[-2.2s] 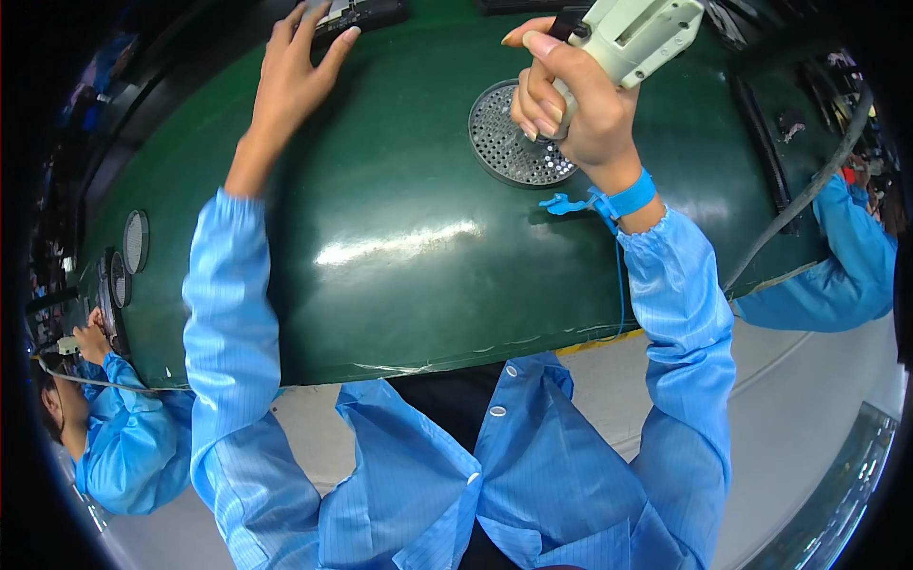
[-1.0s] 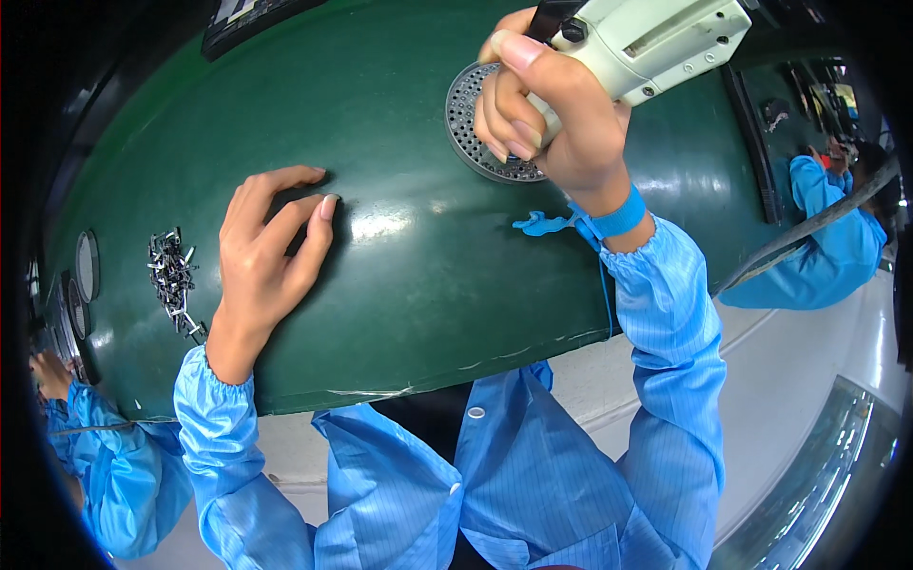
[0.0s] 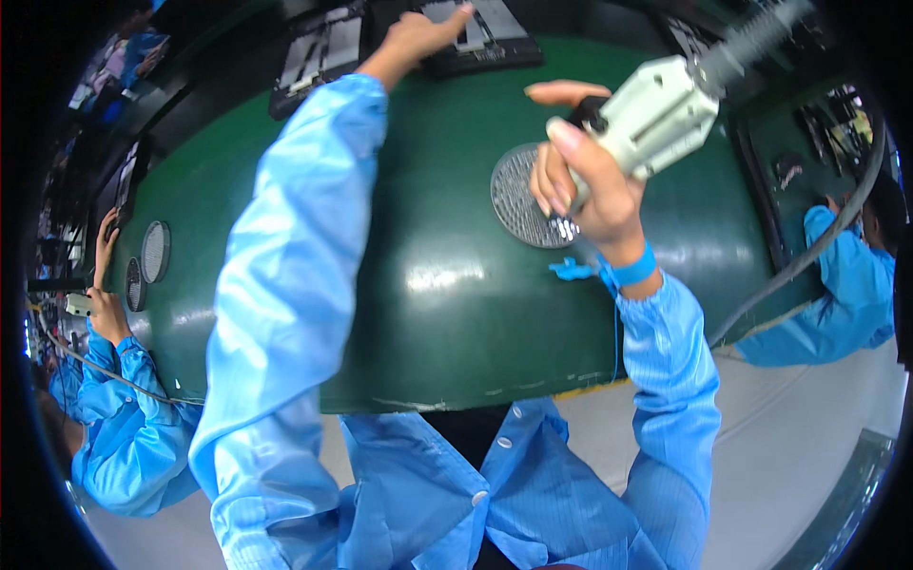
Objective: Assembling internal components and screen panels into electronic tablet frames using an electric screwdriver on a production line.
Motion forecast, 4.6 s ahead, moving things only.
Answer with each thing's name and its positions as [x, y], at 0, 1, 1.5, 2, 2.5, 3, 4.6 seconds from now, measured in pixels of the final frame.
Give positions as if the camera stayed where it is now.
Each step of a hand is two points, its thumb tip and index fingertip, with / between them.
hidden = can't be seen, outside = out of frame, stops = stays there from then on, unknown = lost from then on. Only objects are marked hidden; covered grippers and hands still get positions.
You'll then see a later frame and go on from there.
pale green electric screwdriver: [645, 128] [681, 133] [675, 133] [680, 135] [685, 138] [682, 139] [359, 201]
black tablet frame with silver panels: [478, 31] [391, 328] [380, 354] [380, 354] [379, 337] [394, 332] [430, 379]
small metal bracket: hidden [260, 343] [263, 334] [192, 256] [329, 226] [333, 226] [362, 279]
left hand: [482, 15]/[440, 21] [369, 347]/[354, 322] [269, 340]/[259, 335] [232, 259]/[215, 258] [328, 226]/[332, 211] [329, 228]/[333, 214] [368, 264]/[384, 262]
right hand: [563, 129]/[547, 101] [630, 114]/[585, 89] [632, 115]/[587, 89] unknown

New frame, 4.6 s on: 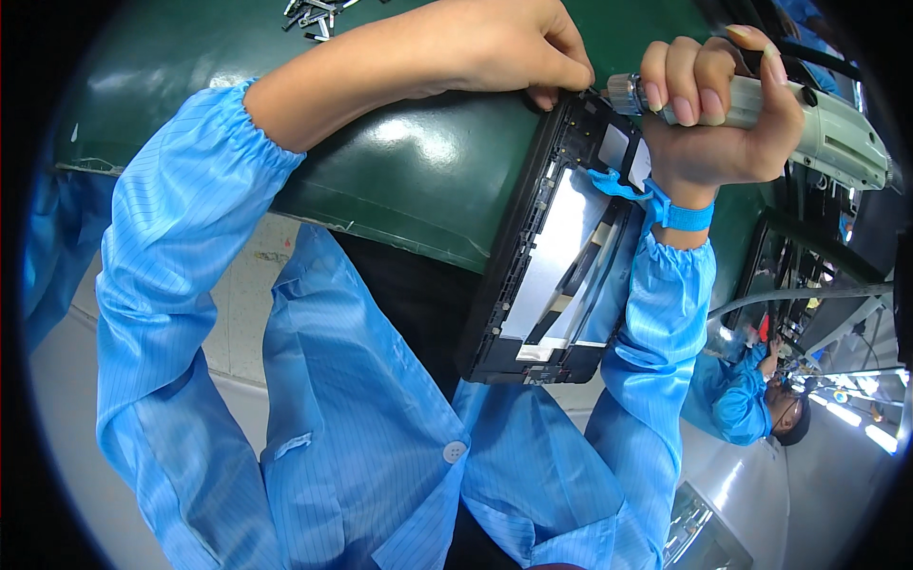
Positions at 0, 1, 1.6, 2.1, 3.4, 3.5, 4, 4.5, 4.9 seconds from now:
pale green electric screwdriver: [799, 125] [790, 77] [780, 66] [794, 136] [805, 200] [803, 196] stops
black tablet frame with silver panels: [564, 249] [564, 252] [542, 253] [581, 227] hidden hidden hidden hidden hidden
left hand: [594, 82]/[584, 92] [597, 80]/[569, 97] [570, 101]/[558, 80] [516, 336]/[553, 238] [595, 112]/[620, 103] [590, 100]/[611, 96] [596, 105]/[609, 98] stops
right hand: [789, 95]/[730, 31] outside/[694, 27] [709, 19]/[659, 6] [765, 96]/[736, 56] [783, 156]/[771, 134] [780, 153]/[766, 130] [773, 149]/[763, 128] [774, 152]/[762, 135] [774, 143]/[767, 134]

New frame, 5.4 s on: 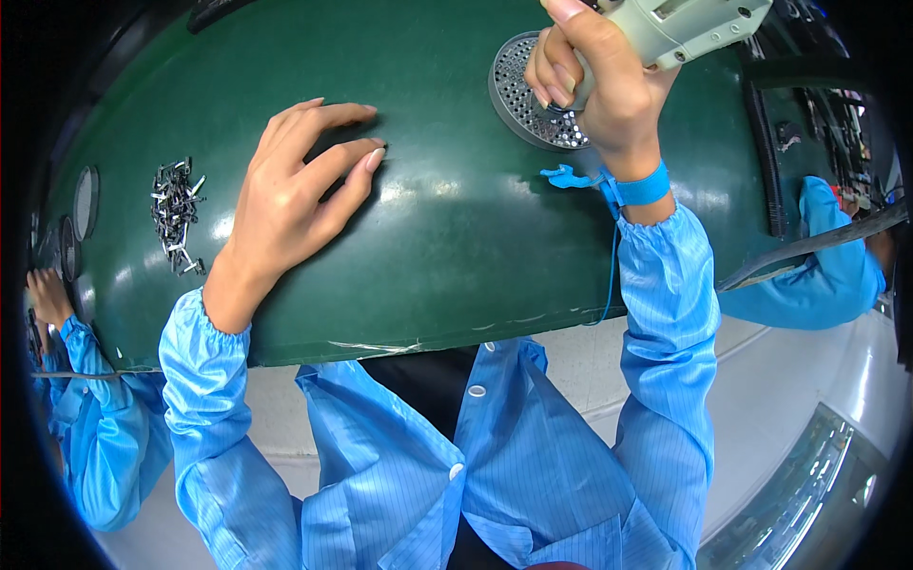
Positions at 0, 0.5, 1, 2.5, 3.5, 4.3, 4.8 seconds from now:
pale green electric screwdriver: [678, 26] [672, 30] [683, 28] outside [725, 40] [653, 38] [677, 40]
black tablet frame with silver panels: hidden hidden hidden outside [333, 157] [404, 273] [404, 273]
small metal bracket: hidden hidden hidden hidden hidden [202, 293] [197, 312]
left hand: [371, 156]/[372, 144] [368, 158]/[373, 142] [372, 161]/[372, 145] outside [291, 207]/[279, 186] [221, 296]/[216, 303] [184, 323]/[172, 303]
right hand: outside outside outside outside [626, 8]/outside [540, 42]/[531, 16] [594, 28]/[568, 6]

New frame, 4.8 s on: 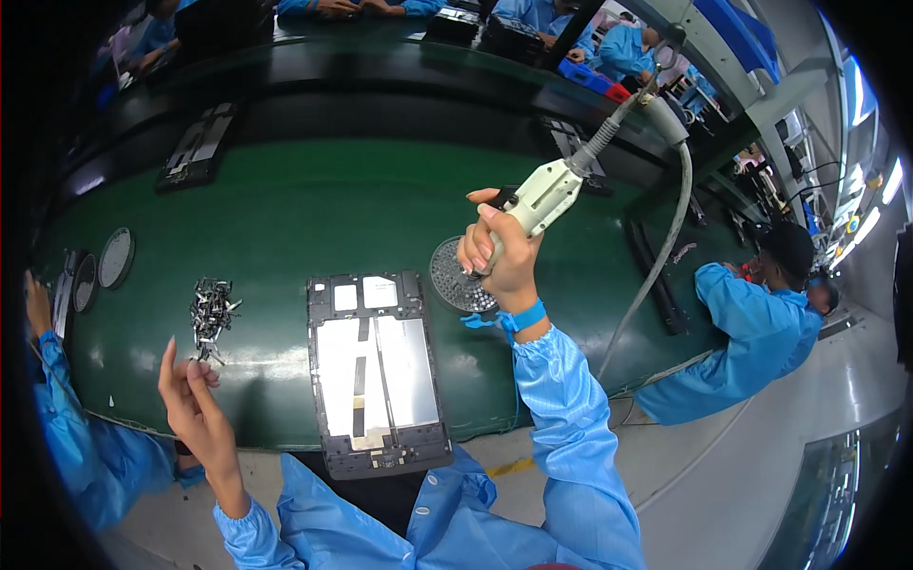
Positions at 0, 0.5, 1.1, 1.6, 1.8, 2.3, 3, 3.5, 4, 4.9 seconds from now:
pale green electric screwdriver: [536, 204] [541, 210] [519, 217] [457, 202] [480, 209] [467, 211] [379, 207] [379, 212] [366, 215] [374, 210]
black tablet frame with silver panels: [377, 373] [377, 373] [371, 375] [397, 397] [403, 394] [398, 392] [383, 396] [384, 398] [389, 396] [371, 406]
small metal bracket: [204, 366] [316, 236] [328, 275] [353, 297] [363, 296] [355, 298] [348, 299] [348, 302] [352, 300] hidden
left hand: [191, 368]/[185, 349] [309, 249]/[311, 242] [319, 277]/[321, 267] [345, 303]/[351, 296] [352, 300]/[360, 293] [347, 293]/[351, 300] [341, 293]/[349, 302] [340, 296]/[350, 305] [344, 296]/[354, 301] [351, 349]/[333, 317]
right hand: [489, 209]/[477, 197] [487, 214]/[471, 202] [472, 223]/[449, 211] [405, 217]/[381, 206] [432, 216]/[408, 208] [426, 221]/[391, 214] [350, 212]/[326, 219] [352, 216]/[331, 218] [345, 199]/[340, 229] [327, 211]/[335, 234]

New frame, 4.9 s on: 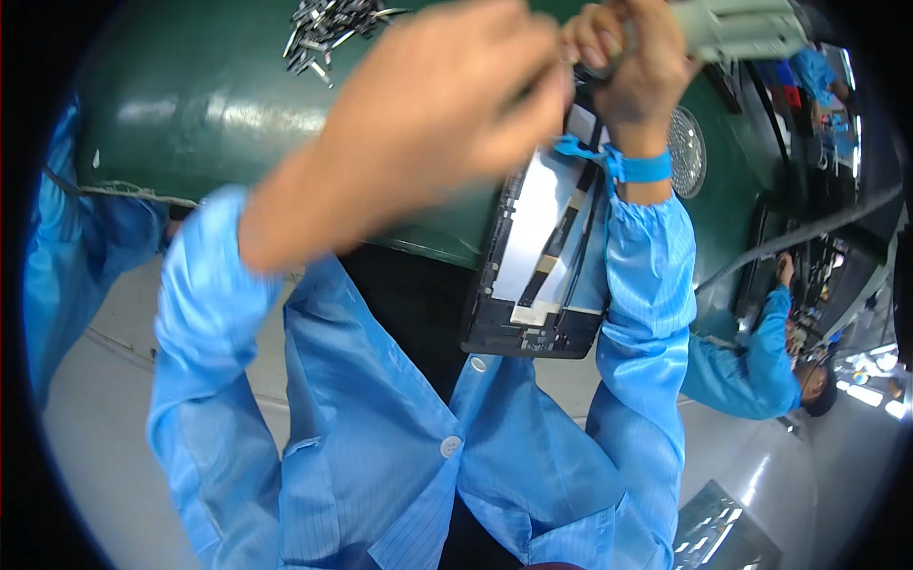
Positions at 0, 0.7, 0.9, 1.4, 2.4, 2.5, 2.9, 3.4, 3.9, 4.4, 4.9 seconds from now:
pale green electric screwdriver: [720, 28] [808, 191] [799, 185] [781, 176] [777, 167] [777, 166] [778, 162] [796, 171] [779, 177] [781, 175] [795, 176]
black tablet frame with silver panels: [545, 235] [564, 17] outside outside hidden hidden hidden outside outside outside hidden
black tablet frame with silver panels: hidden hidden hidden [763, 97] [763, 97] [763, 97] [763, 97] [763, 97] outside outside [510, 185]
left hand: [561, 141]/[553, 83] [499, 94]/[521, 28] outside outside [553, 62]/[555, 53] [555, 63]/[556, 54] [557, 65]/[558, 56] [606, 11]/[624, 2] outside outside [472, 203]/[436, 151]
right hand: outside [786, 155]/[771, 124] [776, 151]/[767, 124] [748, 137]/[737, 112] [741, 130]/[726, 100] unknown

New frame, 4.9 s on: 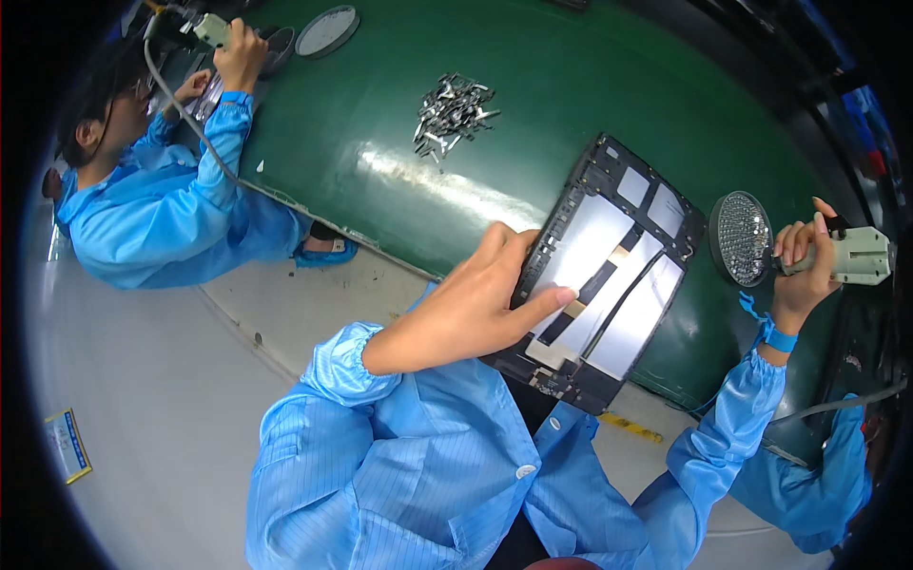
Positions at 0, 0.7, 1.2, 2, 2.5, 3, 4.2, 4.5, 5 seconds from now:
pale green electric screwdriver: [852, 256] [842, 246] [830, 249] [844, 248] [838, 241] [724, 192] [673, 180] [671, 179] [678, 179]
black tablet frame with silver panels: [599, 275] [589, 286] [589, 286] [596, 290] [605, 312] [624, 367] [620, 358] stops
small metal bracket: hidden [428, 141] [445, 125] [612, 158] [610, 183] [613, 231] [593, 222] stops
left hand: [556, 278]/[538, 236] [421, 141]/[421, 131] [441, 130]/[439, 116] [605, 154]/[599, 155] [608, 180]/[600, 182] [598, 227]/[603, 232] [588, 210]/[587, 222] stops
right hand: [820, 220]/[812, 196] [824, 215]/[807, 203] [825, 207]/[810, 190] [814, 219]/[798, 185] [808, 211]/[786, 179] [709, 171]/[654, 145] [689, 144]/[609, 122] [673, 141]/[620, 159] [679, 137]/[626, 154]

